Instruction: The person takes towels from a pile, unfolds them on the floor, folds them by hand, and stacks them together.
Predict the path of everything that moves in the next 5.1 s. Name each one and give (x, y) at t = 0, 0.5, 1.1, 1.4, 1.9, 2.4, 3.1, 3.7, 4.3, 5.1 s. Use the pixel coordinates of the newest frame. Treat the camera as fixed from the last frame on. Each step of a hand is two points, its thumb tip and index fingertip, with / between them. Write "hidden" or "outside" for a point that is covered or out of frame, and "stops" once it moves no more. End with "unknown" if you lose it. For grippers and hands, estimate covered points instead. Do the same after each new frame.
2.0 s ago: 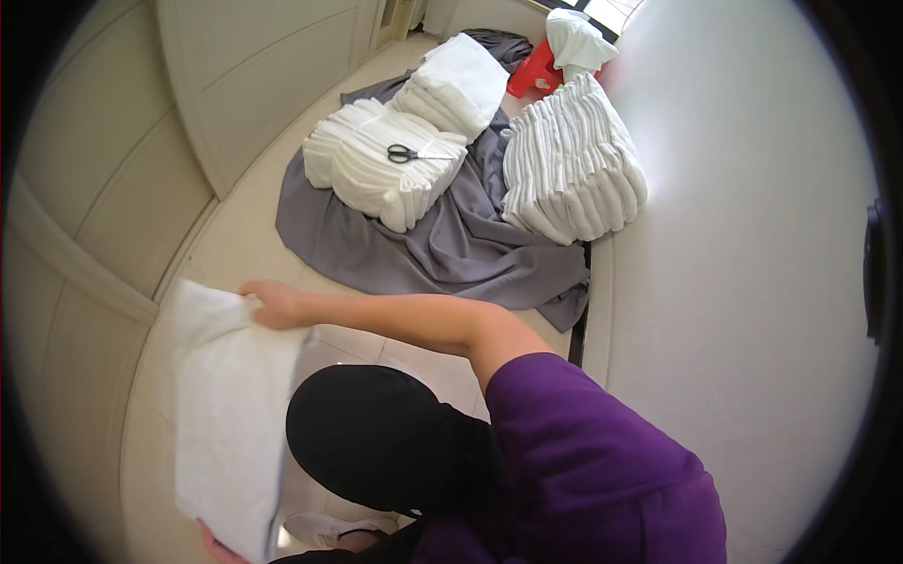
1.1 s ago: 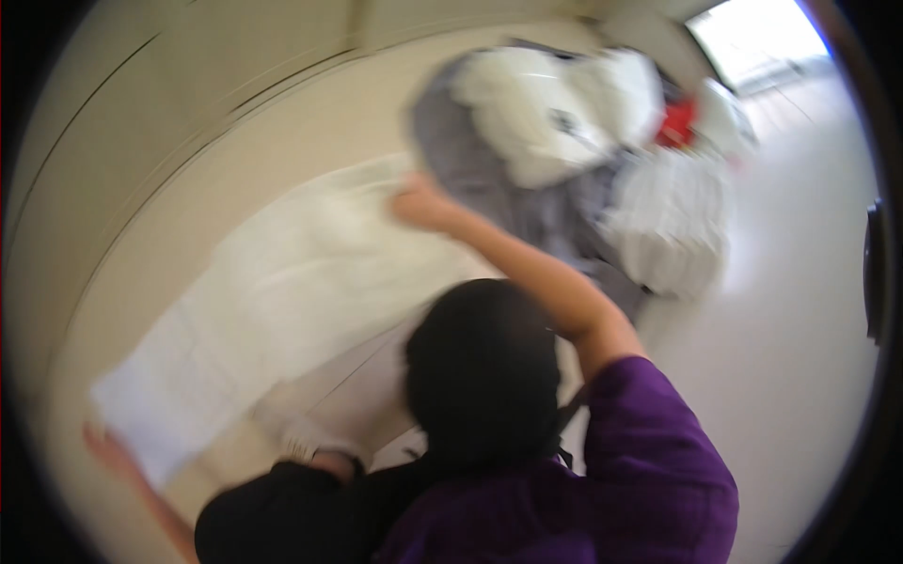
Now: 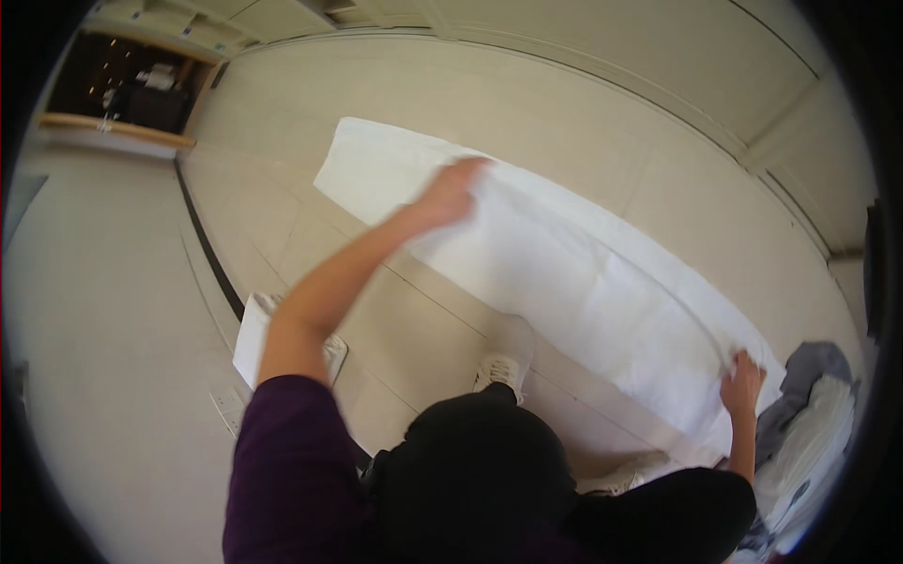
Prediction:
white bath towel: (557, 275) (528, 260) (480, 273) (542, 298) (713, 154) (694, 299) (575, 230) (624, 242) (615, 239) (648, 249)
left hand: (458, 192)/(481, 160) (376, 215)/(378, 215) (293, 280)/(299, 271) (278, 261)/(287, 251) (220, 59)/(218, 50) (204, 114)/(209, 105) (274, 133)/(279, 125) (421, 229)/(451, 187) (501, 189)/(505, 180) (575, 109)/(591, 96)
right hand: (734, 379)/(736, 364) (770, 473)/(777, 465) (750, 482)/(753, 478) (740, 499)/(740, 497) unknown

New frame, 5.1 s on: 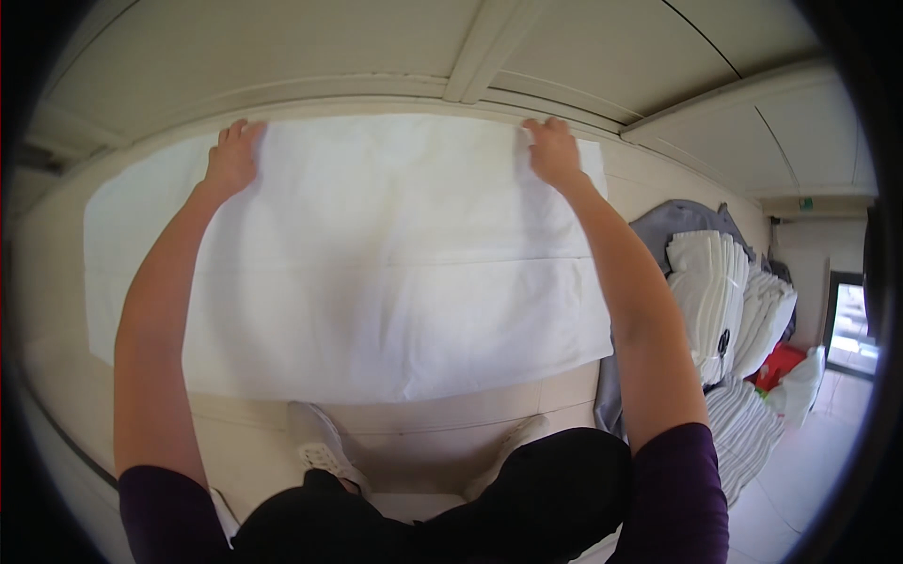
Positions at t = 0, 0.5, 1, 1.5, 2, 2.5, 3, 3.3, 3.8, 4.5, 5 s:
white bath towel: (381, 254) (365, 292) (355, 339) (360, 333) (390, 310) (364, 305) (294, 331) (280, 325) (284, 325) (316, 311) (321, 317)
left hand: (244, 156)/(255, 131) (148, 215)/(150, 207) (172, 379)/(177, 372) (293, 362)/(310, 318) (287, 334)/(286, 270) (389, 361)/(391, 322) (384, 328)/(413, 308) (353, 325)/(363, 316) (358, 345)/(349, 327) (252, 335)/(245, 325) (259, 346)/(243, 322)
right hand: (538, 150)/(528, 133) (599, 199)/(593, 185) (600, 343)/(595, 337) (436, 357)/(412, 331) (538, 303)/(542, 272) (585, 336)/(585, 338) (478, 385)/(475, 360) (456, 302)/(454, 277) (420, 351)/(405, 308) (588, 246)/(598, 236) (268, 250)/(292, 240)

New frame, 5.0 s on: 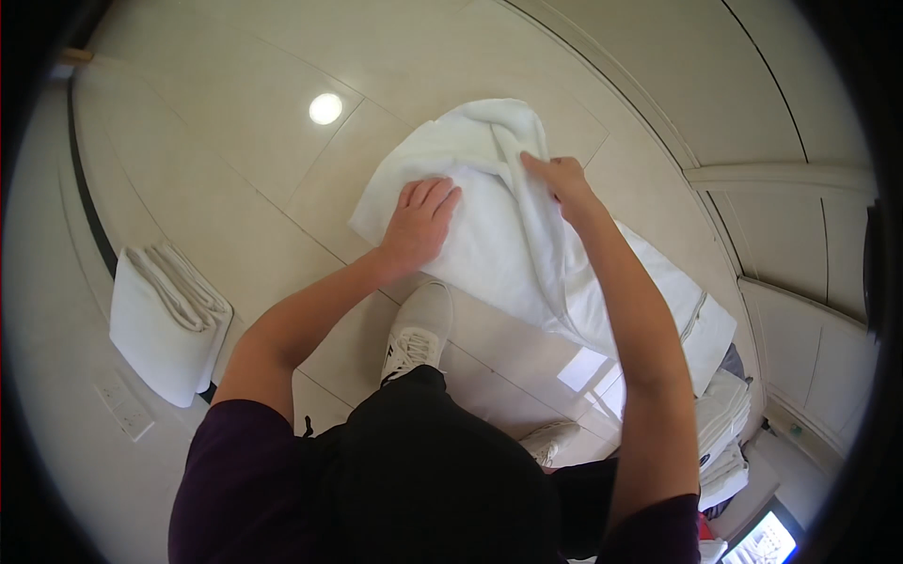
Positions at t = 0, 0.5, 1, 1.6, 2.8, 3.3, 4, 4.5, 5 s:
white bath towel: (529, 240) (541, 258) (543, 234) (543, 246) (536, 235) (556, 250) (611, 276) (604, 278) (604, 267)
left hand: (448, 218)/(459, 189) (478, 244)/(497, 176) (341, 128)/(349, 131) (344, 184)/(348, 175) (399, 134)/(389, 99) (356, 166)/(344, 156) (544, 275)/(565, 234) (503, 199)/(497, 154) (528, 204)/(521, 152)
right hand: (530, 158)/(537, 165) (493, 171)/(477, 122) (383, 203)/(358, 175) (580, 324)/(575, 312) (563, 265)/(596, 231) (442, 252)/(441, 217) (548, 264)/(542, 249) (557, 247)/(592, 221) (607, 227)/(583, 218)

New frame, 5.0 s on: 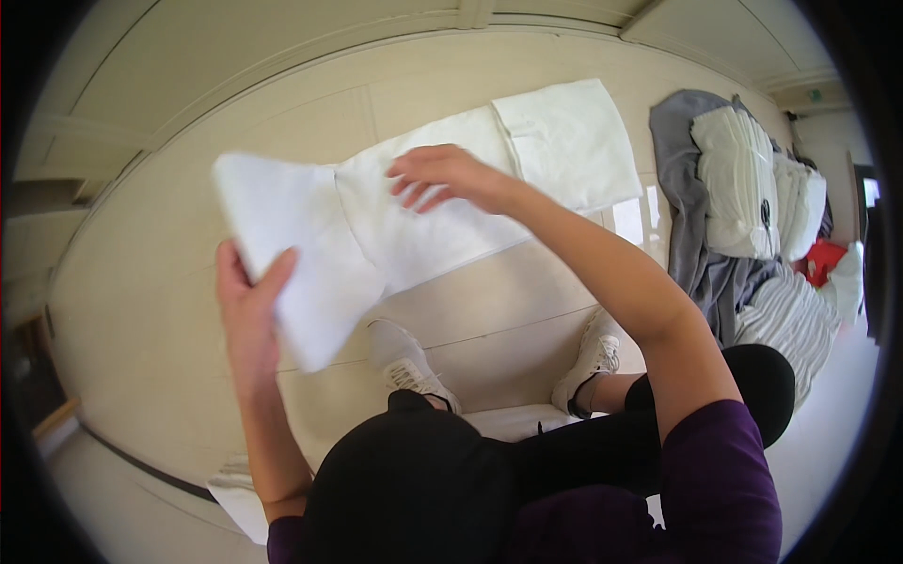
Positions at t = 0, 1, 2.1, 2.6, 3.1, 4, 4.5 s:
white bath towel: (423, 204) (442, 169) (403, 218) (380, 243) (223, 532) hidden hidden
left hand: (297, 256)/(273, 225) (344, 239)/(344, 233) (353, 236)/(340, 243) (286, 304)/(304, 280) outside/(236, 553) (269, 373)/(265, 357) (487, 242)/(478, 216)
right hand: (404, 169)/(397, 177) (456, 205)/(465, 186) (478, 223)/(480, 236) (436, 180)/(432, 192) (653, 91)/(644, 78) (705, 355)/(702, 352) (772, 252)/(778, 251)

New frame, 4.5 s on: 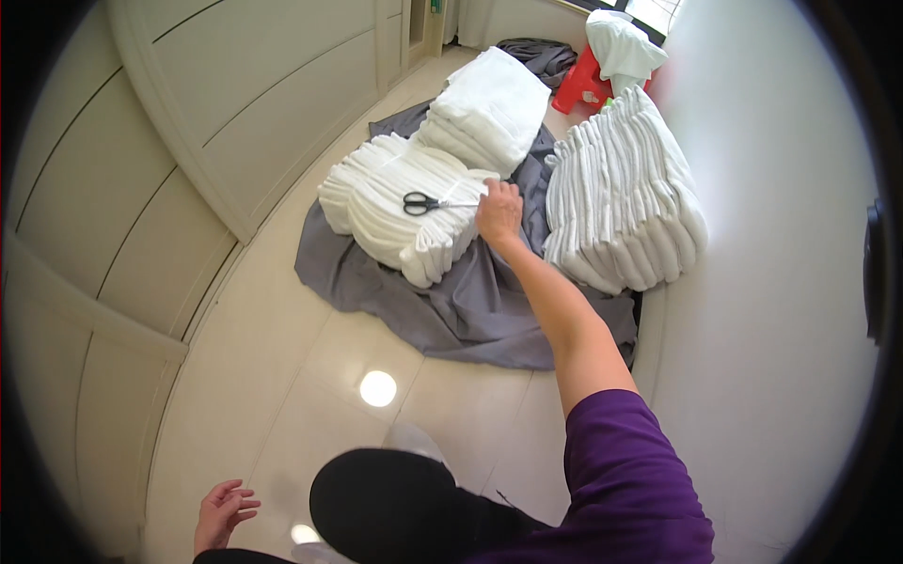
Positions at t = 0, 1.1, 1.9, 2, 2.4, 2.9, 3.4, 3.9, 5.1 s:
white bath towel: (673, 158) (662, 153) (530, 59) (377, 154) (254, 448) (242, 486) (245, 501) (267, 499) (246, 471)
left hand: (237, 502)/(235, 487) (239, 510)/(241, 496) (210, 501)/(207, 488) (183, 495)/(180, 481) (211, 476)/(224, 452) outside (278, 529)/(254, 518) outside/(252, 561) (211, 542)/(202, 532)
right hand: (484, 198)/(488, 187) (689, 232)/(694, 201) unknown

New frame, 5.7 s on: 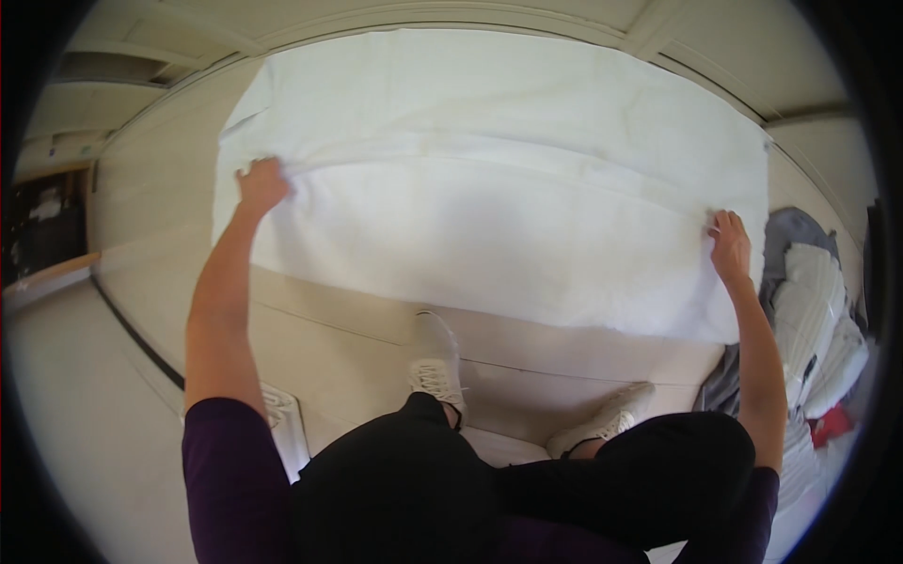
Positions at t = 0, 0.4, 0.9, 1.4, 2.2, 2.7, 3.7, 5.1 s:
white bath towel: (487, 172) (512, 179) (487, 265) (481, 215) (537, 196) (516, 187) (547, 180) (525, 261)
left hand: (277, 183)/(275, 173) (217, 218)/(222, 211) (166, 304)/(167, 296) (158, 253)/(161, 251) (287, 255)/(300, 209) (371, 191)/(365, 175) (397, 78)/(409, 57) (286, 282)/(290, 273)
right hand: (718, 233)/(717, 224) (756, 270)/(756, 261) (770, 414)/(771, 407) (791, 330)/(793, 330) (705, 330)/(723, 310) (709, 258)/(717, 232) (718, 136)/(714, 132) (741, 333)/(741, 326)

